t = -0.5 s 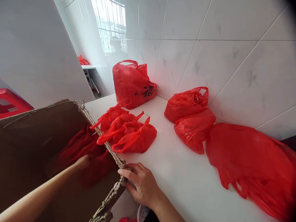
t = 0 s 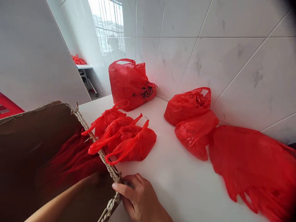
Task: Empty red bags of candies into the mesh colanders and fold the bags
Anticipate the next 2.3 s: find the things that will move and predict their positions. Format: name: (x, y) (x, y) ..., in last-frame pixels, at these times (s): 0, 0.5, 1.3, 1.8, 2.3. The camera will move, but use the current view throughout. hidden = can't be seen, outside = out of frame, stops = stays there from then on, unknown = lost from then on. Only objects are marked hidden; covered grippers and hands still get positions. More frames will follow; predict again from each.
small knotted red plastic bag: (138, 144) (138, 144) (70, 160) (97, 179) (98, 179)

